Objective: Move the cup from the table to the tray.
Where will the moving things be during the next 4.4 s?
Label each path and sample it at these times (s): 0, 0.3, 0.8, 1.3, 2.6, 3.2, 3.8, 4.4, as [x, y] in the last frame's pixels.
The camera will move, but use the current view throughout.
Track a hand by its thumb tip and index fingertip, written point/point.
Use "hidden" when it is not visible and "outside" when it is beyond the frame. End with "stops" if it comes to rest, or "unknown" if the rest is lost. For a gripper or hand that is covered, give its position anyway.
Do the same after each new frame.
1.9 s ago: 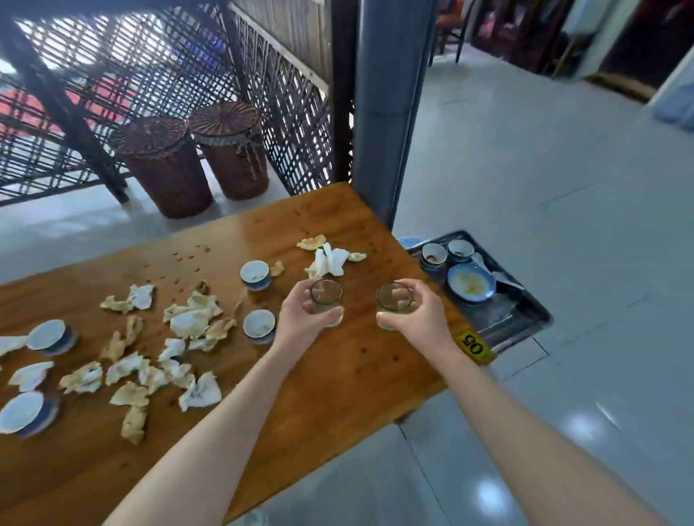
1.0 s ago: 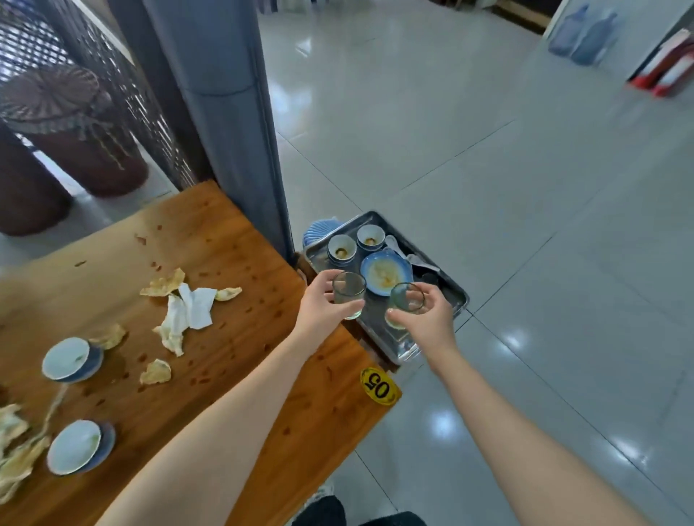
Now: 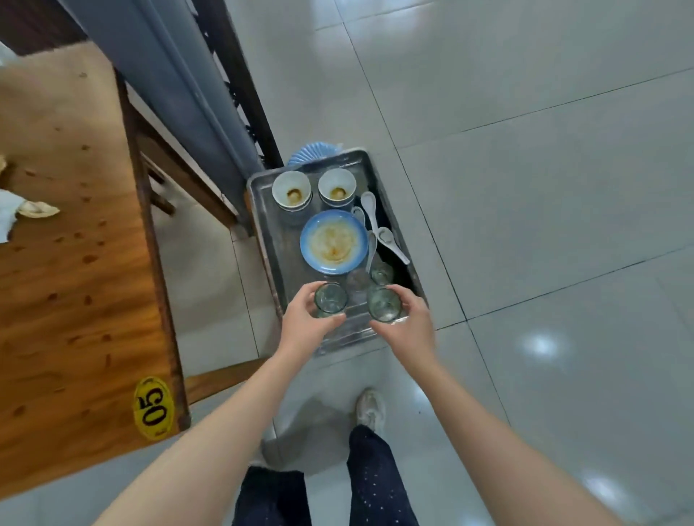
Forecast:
small green-tinted glass: [331, 298] [350, 316] [360, 309] [367, 308] stops
left hand: [346, 319]/[331, 288] [363, 332]/[349, 306] [372, 323]/[358, 300] [376, 321]/[354, 298] [97, 292]/[74, 258] outside outside outside
right hand: [370, 325]/[383, 290] [382, 328]/[393, 300] [381, 320]/[387, 293] [383, 316]/[389, 288] [210, 247]/[202, 209] outside outside outside

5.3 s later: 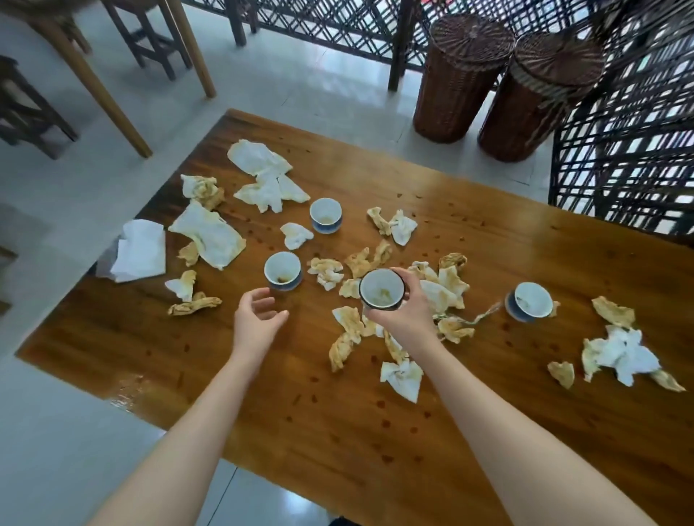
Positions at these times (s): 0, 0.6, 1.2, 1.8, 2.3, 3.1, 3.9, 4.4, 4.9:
blue and white teacup: [382, 290] [390, 287] [510, 334] outside outside outside outside outside outside
blue and white teacup with brown stain: [283, 271] [284, 269] [408, 296] [692, 497] outside outside outside outside outside
left hand: [287, 308]/[268, 288] [302, 283]/[271, 255] [424, 323]/[401, 278] outside/[678, 462] outside outside outside outside/[687, 519] outside
right hand: [361, 310]/[386, 273] [371, 306]/[393, 272] [479, 351]/[519, 316] outside outside outside outside outside outside

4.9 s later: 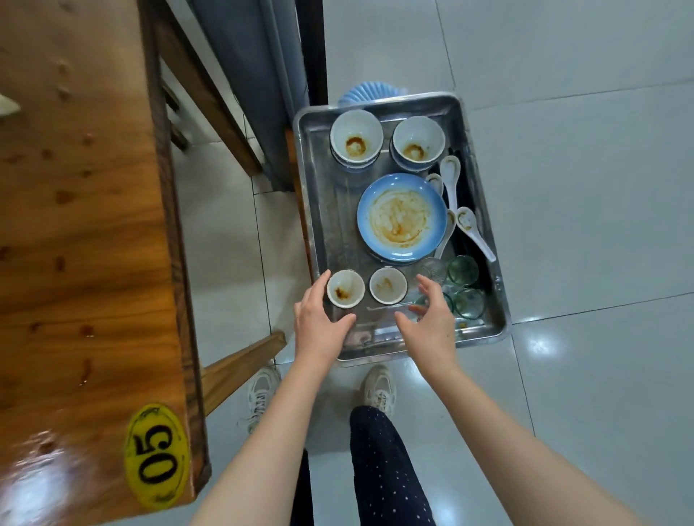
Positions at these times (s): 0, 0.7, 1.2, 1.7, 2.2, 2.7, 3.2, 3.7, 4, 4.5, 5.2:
left hand: [354, 315]/[328, 270] [119, 250]/[38, 155] unknown
right hand: [397, 314]/[415, 276] [388, 156]/[374, 48] unknown

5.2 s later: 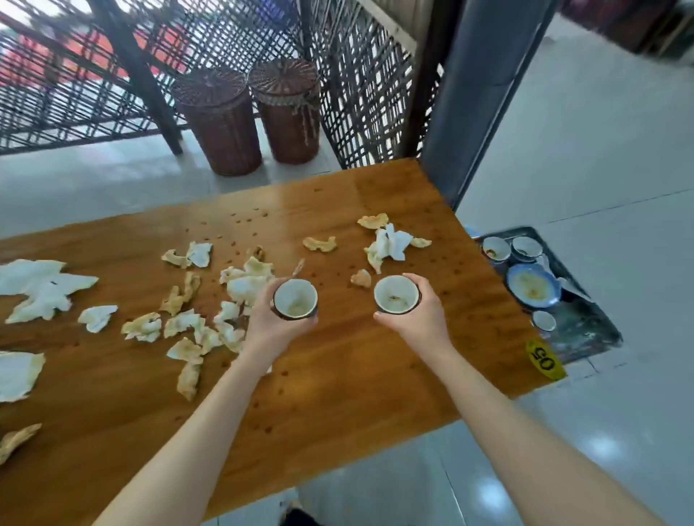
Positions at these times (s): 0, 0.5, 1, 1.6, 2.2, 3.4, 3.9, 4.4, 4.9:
blue and white teacup: [396, 295] [558, 326] [669, 288] [641, 287] [581, 339] [564, 344] stops
blue and white teacup: [295, 299] [466, 309] [563, 270] [594, 287] [551, 343] [547, 351] [547, 351] [547, 351] hidden
left hand: [319, 318]/[295, 282] [488, 335]/[463, 290] [581, 292]/[559, 257] [613, 302]/[585, 274] [567, 353]/[539, 332] [569, 353]/[546, 329] [594, 313]/[569, 293] [480, 342]/[452, 316] [340, 396]/[313, 366]
right hand: [371, 315]/[399, 275] [533, 343]/[568, 304] [641, 304]/[679, 278] [627, 300]/[641, 278] [578, 354]/[578, 331] [605, 345]/[594, 323] [646, 289]/[631, 269] [556, 273]/[541, 245] [438, 305]/[423, 275]

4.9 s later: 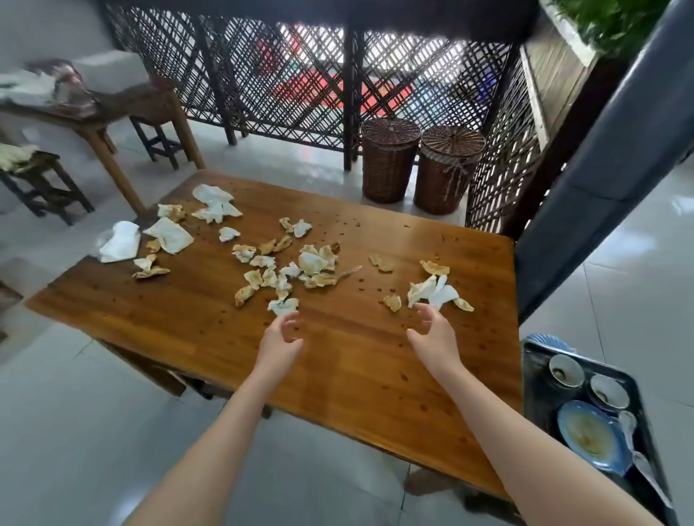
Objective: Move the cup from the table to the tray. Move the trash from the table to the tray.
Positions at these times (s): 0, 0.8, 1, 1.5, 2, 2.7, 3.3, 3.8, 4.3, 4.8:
crumpled white tissue wad: [434, 292] [434, 292] [434, 292] [434, 292] [422, 292] [446, 293] [475, 305] [482, 320] [465, 312] [463, 320]
small brown tissue scrap: [391, 303] [391, 303] [391, 303] [391, 303] [391, 303] [391, 308] [419, 282] [432, 290] [386, 278] [392, 284]
crumpled brown-stained tissue: [435, 267] [435, 267] [435, 267] [435, 267] [435, 267] [435, 267] [435, 267] [433, 282] [387, 274] [392, 282]
curved brown tissue scrap: [381, 264] [381, 264] [381, 264] [381, 264] [381, 264] [381, 264] [381, 264] [381, 264] [387, 271] [393, 279]
left hand: [301, 340]/[298, 311] [335, 290]/[333, 273] [356, 285]/[354, 268] [370, 275]/[371, 261] [359, 271]/[362, 257] [390, 302]/[401, 288] [422, 277]/[426, 261] [432, 278]/[440, 272] [383, 265]/[394, 253] [391, 268]/[400, 261]
right hand: [410, 329]/[412, 303] [415, 295]/[417, 276] [433, 297]/[437, 279] [426, 294]/[449, 283] [410, 292]/[423, 282] [436, 291]/[443, 279] [464, 296]/[476, 285] [471, 305]/[482, 295] [453, 298]/[463, 286] [450, 302]/[461, 290]

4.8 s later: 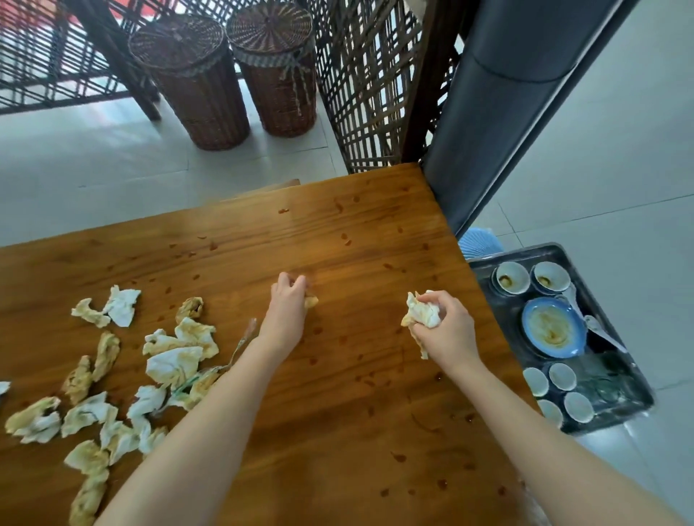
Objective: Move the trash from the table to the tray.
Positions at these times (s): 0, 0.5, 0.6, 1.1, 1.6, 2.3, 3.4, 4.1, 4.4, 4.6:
crumpled white tissue wad: [421, 312] [513, 324] [535, 325] [585, 320] [584, 322] [585, 329] stops
small brown tissue scrap: [310, 303] [435, 311] [457, 311] [534, 317] [553, 329] [553, 329] [553, 329] hidden hidden hidden
crumpled brown-stained tissue: [310, 303] [435, 311] [457, 311] [534, 318] [548, 317] [548, 317] [548, 317] hidden hidden hidden
curved brown tissue scrap: [310, 303] [441, 312] [465, 311] [541, 316] [563, 343] [563, 343] [563, 343] hidden hidden hidden
left hand: [301, 302]/[308, 285] [456, 315]/[466, 296] [487, 313]/[497, 296] [576, 312]/[580, 297] [583, 312]/[572, 277] [482, 324]/[475, 299] [164, 498]/[158, 466] [105, 433]/[108, 407] [96, 416]/[103, 392] [102, 412]/[113, 388]
right hand: [408, 323]/[415, 299] [521, 336]/[530, 314] [552, 337]/[560, 317] [617, 323]/[618, 303] [616, 316]/[626, 285] [549, 322]/[537, 301] [248, 426]/[233, 394] [194, 404]/[160, 361] [200, 391]/[171, 357] [205, 384]/[180, 368]

